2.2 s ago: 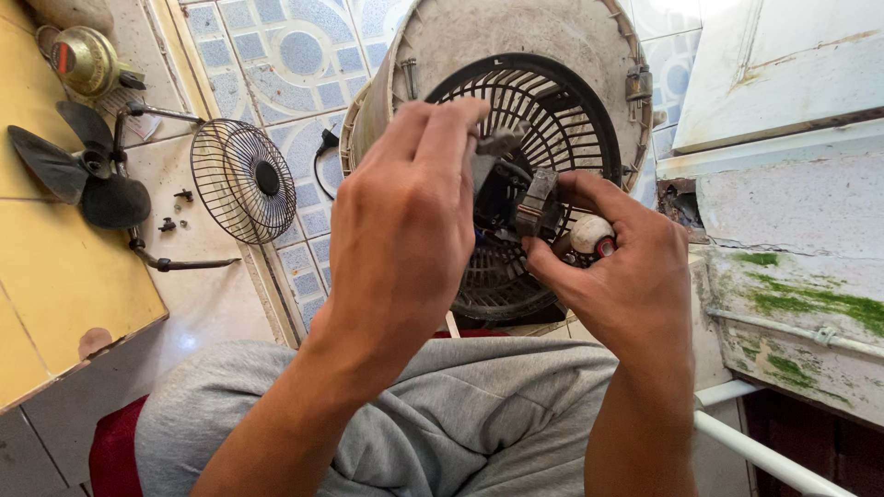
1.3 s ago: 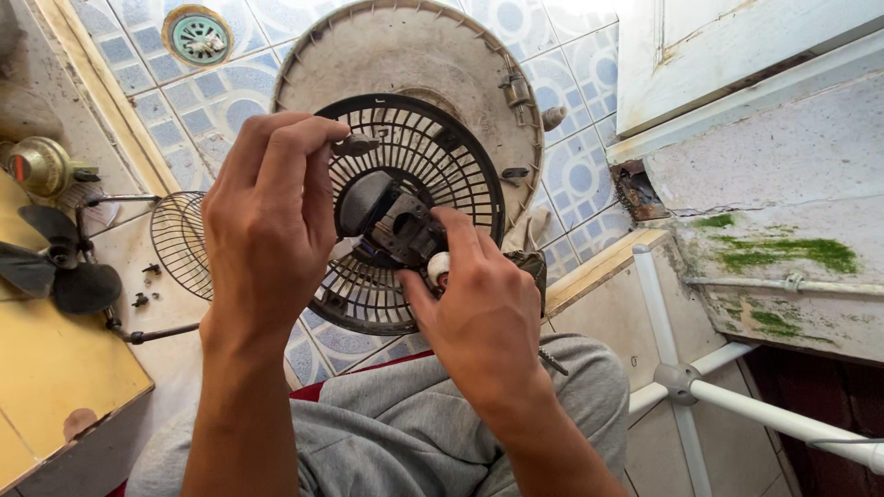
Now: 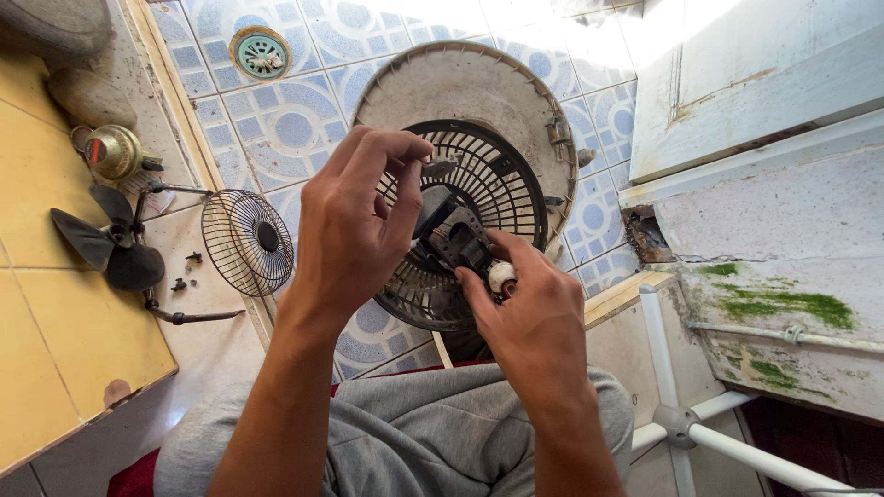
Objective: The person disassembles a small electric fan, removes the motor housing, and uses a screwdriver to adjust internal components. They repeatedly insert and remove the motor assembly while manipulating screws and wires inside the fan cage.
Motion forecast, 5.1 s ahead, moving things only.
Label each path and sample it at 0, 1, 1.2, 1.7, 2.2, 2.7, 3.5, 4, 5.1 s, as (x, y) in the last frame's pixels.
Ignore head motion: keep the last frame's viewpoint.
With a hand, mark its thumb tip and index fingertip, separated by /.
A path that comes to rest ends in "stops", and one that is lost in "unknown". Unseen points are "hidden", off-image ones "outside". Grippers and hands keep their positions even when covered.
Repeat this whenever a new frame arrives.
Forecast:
black plastic fan guard with motor: (445, 224) (437, 225) (443, 226) (438, 224) (440, 224) (435, 227) (408, 240) stops
screwdriver with white-capped handle: (501, 277) (522, 273) (500, 273) (626, 202) (593, 131) (559, 271) (521, 250) (516, 273) (521, 272)
gray metal motor bracket: (438, 167) (437, 176) (438, 178) (440, 170) (435, 160) (400, 176) (381, 179) hidden (395, 180)
metal rotor with shaft and bracket: (558, 134) (558, 134) (558, 134) (558, 134) (567, 133) (504, 259) (466, 241) (455, 247) (459, 244)
left hand: (414, 163)/(421, 151) (422, 174)/(423, 159) (421, 172)/(423, 158) (422, 175)/(424, 160) (413, 179)/(428, 147) (373, 187)/(406, 169) (358, 186)/(375, 165) (364, 189)/(381, 152) (372, 188)/(399, 172)
right hand: (463, 271)/(492, 232) (472, 269)/(498, 230) (448, 277)/(488, 229) (580, 194)/(592, 180) (554, 144)/(569, 122) (507, 252)/(513, 241) (476, 242)/(493, 224) (471, 266)/(481, 234) (483, 250)/(483, 238)

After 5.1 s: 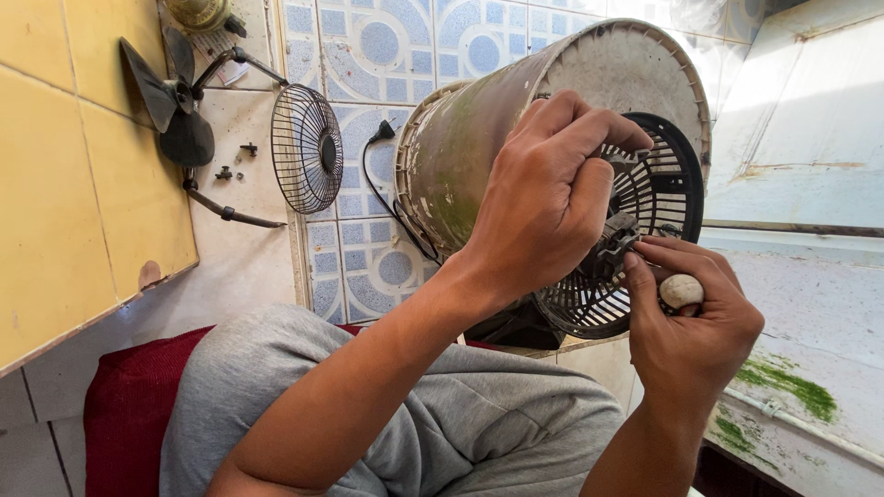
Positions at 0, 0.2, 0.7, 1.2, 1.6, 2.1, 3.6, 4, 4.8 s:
screwdriver with white-capped handle: (678, 294) (678, 292) (658, 286) (674, 288) (681, 291) (667, 278) (658, 276) (685, 300) (670, 282)
gray metal motor bracket: (624, 159) (625, 160) (627, 154) (637, 156) (643, 166) (641, 152) (636, 150) stops
metal rotor with shaft and bracket: (623, 244) (621, 244) (617, 246) (633, 242) (642, 246) (626, 244) (617, 246) (620, 251) (611, 242)
left hand: (592, 159)/(629, 151) (595, 162)/(630, 152) (596, 157)/(633, 134) (602, 154)/(632, 143) (618, 177)/(640, 146) (615, 165)/(629, 142) stops
right hand: (633, 257)/(644, 246) (631, 260)/(641, 247) (592, 275)/(654, 229) (613, 266)/(653, 230) (617, 271)/(659, 222) (602, 271)/(639, 217) (584, 271)/(625, 218) (629, 263)/(646, 239) (621, 250)/(628, 246)

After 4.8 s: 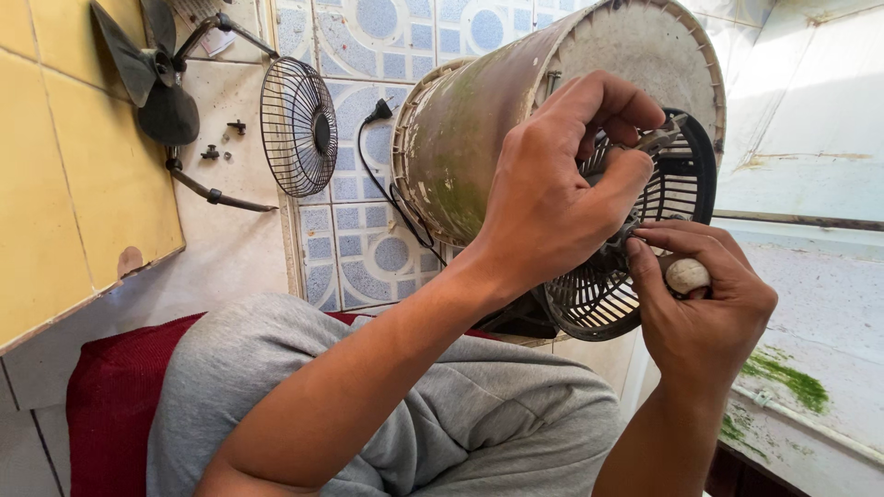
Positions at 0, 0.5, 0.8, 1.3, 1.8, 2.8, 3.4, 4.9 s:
screwdriver with white-capped handle: (685, 277) (684, 279) (686, 276) (681, 274) (679, 273) (672, 273) (670, 263) (678, 278)
gray metal motor bracket: (658, 138) (658, 135) (659, 137) (660, 139) (658, 139) (655, 140) (640, 116) (641, 146)
left hand: (632, 151)/(641, 131) (631, 151)/(640, 130) (632, 151)/(641, 131) (634, 154)/(643, 133) (632, 152)/(641, 130) (633, 153)/(642, 134) (610, 129)/(624, 106) (632, 150)/(639, 118)
right hand: (633, 242)/(641, 239) (622, 250)/(649, 216) (616, 257)/(647, 221) (611, 254)/(641, 224) (604, 261)/(641, 222) (603, 268)/(644, 216) (594, 262)/(638, 213) (604, 266)/(648, 219)

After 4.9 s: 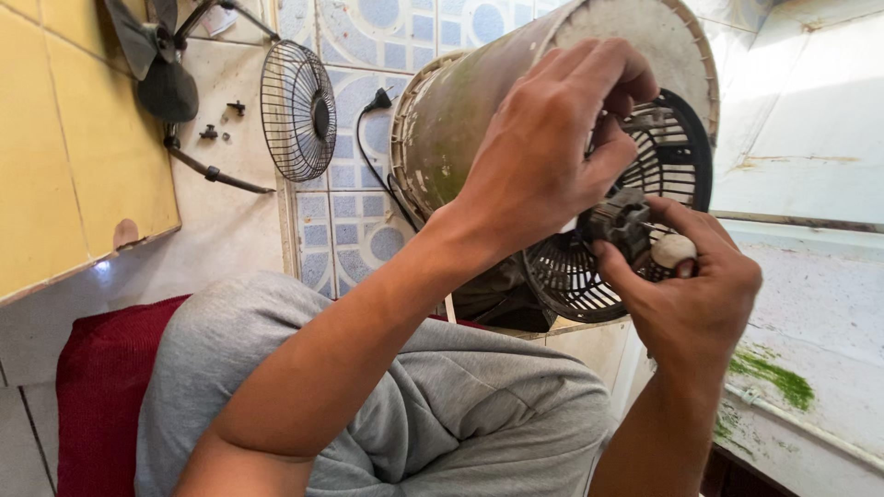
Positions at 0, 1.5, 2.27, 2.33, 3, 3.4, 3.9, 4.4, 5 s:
black plastic fan guard with motor: (612, 207) (629, 200) (627, 198) (629, 198) (635, 199) (633, 195) (634, 192) stops
screwdriver with white-capped handle: (671, 254) (733, 267) stops
gray metal motor bracket: (638, 120) hidden hidden hidden (646, 156) (650, 184) (654, 176) (661, 180) (664, 150)
metal rotor with shaft and bracket: (626, 225) (696, 217) (696, 213) (698, 214) (699, 216) (702, 214) stops
left hand: (630, 125)/(637, 92) (613, 189)/(643, 137) (613, 187)/(633, 146) (614, 180)/(650, 124) (624, 166)/(647, 137) (620, 191)/(648, 118) (630, 182)/(656, 135) (639, 175)/(676, 153) (637, 169)/(658, 124)
right hand: (602, 244)/(644, 199) (685, 248)/(706, 201) (685, 245)/(706, 197) (685, 245)/(708, 197) (688, 246)/(710, 199) (689, 242)/(713, 197) stops

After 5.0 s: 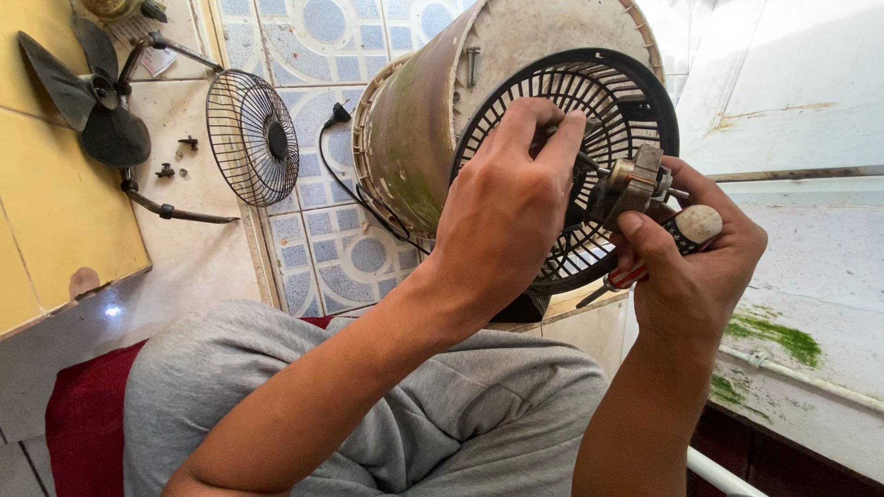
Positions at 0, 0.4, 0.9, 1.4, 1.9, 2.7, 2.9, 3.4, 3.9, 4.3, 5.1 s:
black plastic fan guard with motor: (566, 171) (566, 169) (566, 167) (564, 164) (559, 163) (559, 162) (558, 161) (559, 158) (563, 155) stops
screwdriver with white-capped handle: (685, 235) (683, 234) (683, 234) (672, 233) (667, 232) (669, 229) (674, 229) (672, 234) (675, 234) (679, 225) (676, 224)
gray metal motor bracket: (586, 130) (593, 153) (583, 154) (579, 153) (588, 153) (585, 154) (597, 153) (607, 165) (612, 155) (616, 151) (627, 143)
metal rotor with shaft and bracket: (641, 184) (640, 181) (643, 175) (643, 172) (635, 170) (635, 169) (642, 164) (647, 165) (656, 164) (655, 160) (651, 154)
left hand: (562, 153)/(576, 104) (571, 150)/(583, 87) (561, 155)/(552, 54) (557, 172)/(535, 45) (570, 156)/(545, 51) (569, 162)/(548, 65) (583, 161)/(568, 79) (599, 184)/(603, 100) (596, 164)/(604, 137) (589, 160)/(604, 133) (602, 167)/(616, 145)
right hand: (629, 215)/(651, 164) (624, 216)/(653, 163) (625, 204)/(695, 155) (625, 196)/(695, 178) (618, 197)/(673, 188) (623, 195)/(675, 185) (631, 192)/(679, 182) (635, 199)/(680, 186) (643, 200)/(689, 187) (644, 191)/(692, 176) (638, 191)/(688, 169)

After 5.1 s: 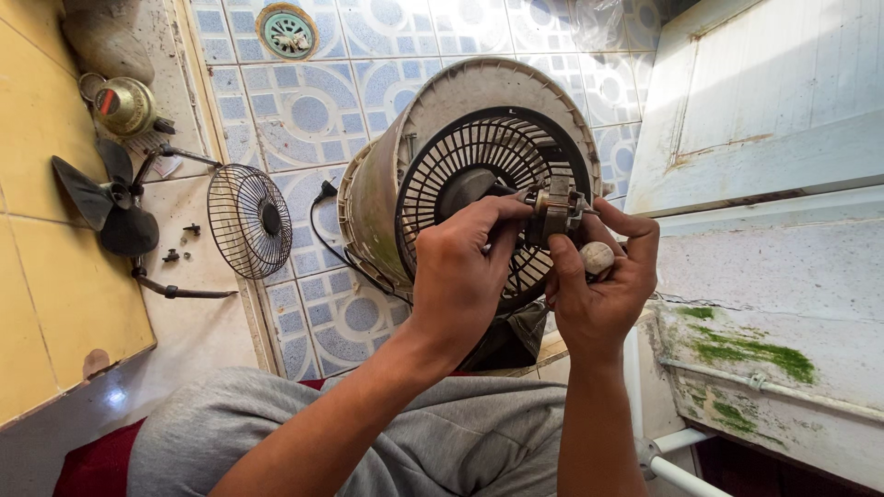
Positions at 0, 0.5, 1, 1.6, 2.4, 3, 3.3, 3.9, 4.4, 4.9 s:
screwdriver with white-capped handle: (595, 260) (595, 259) (588, 258) (601, 264) (598, 267) (578, 274) (556, 265) (546, 255) (545, 249) (550, 229)
gray metal motor bracket: (533, 200) (533, 203) (530, 197) (543, 213) (532, 221) (506, 236) hidden hidden hidden hidden
metal rotor with shaft and bracket: (565, 204) (566, 205) (560, 202) (575, 213) (569, 216) (538, 234) (515, 227) (508, 227) (500, 221) (504, 217)
left hand: (518, 221)/(525, 202) (515, 215)/(520, 193) (522, 216)/(526, 198) (540, 236)/(527, 211) (533, 235)/(520, 200) (450, 179)/(457, 126) (472, 202)/(462, 127) (473, 222)/(450, 131) (463, 216)/(422, 127) (462, 216)/(420, 129)
right hand: (559, 236)/(598, 213) (560, 235)/(598, 213) (555, 227)/(585, 208) (569, 241)/(603, 210) (568, 250)/(596, 218) (532, 258)/(565, 227) (509, 253)/(535, 221) (498, 247)/(528, 208) (495, 241)/(511, 206) (504, 232)/(520, 202)

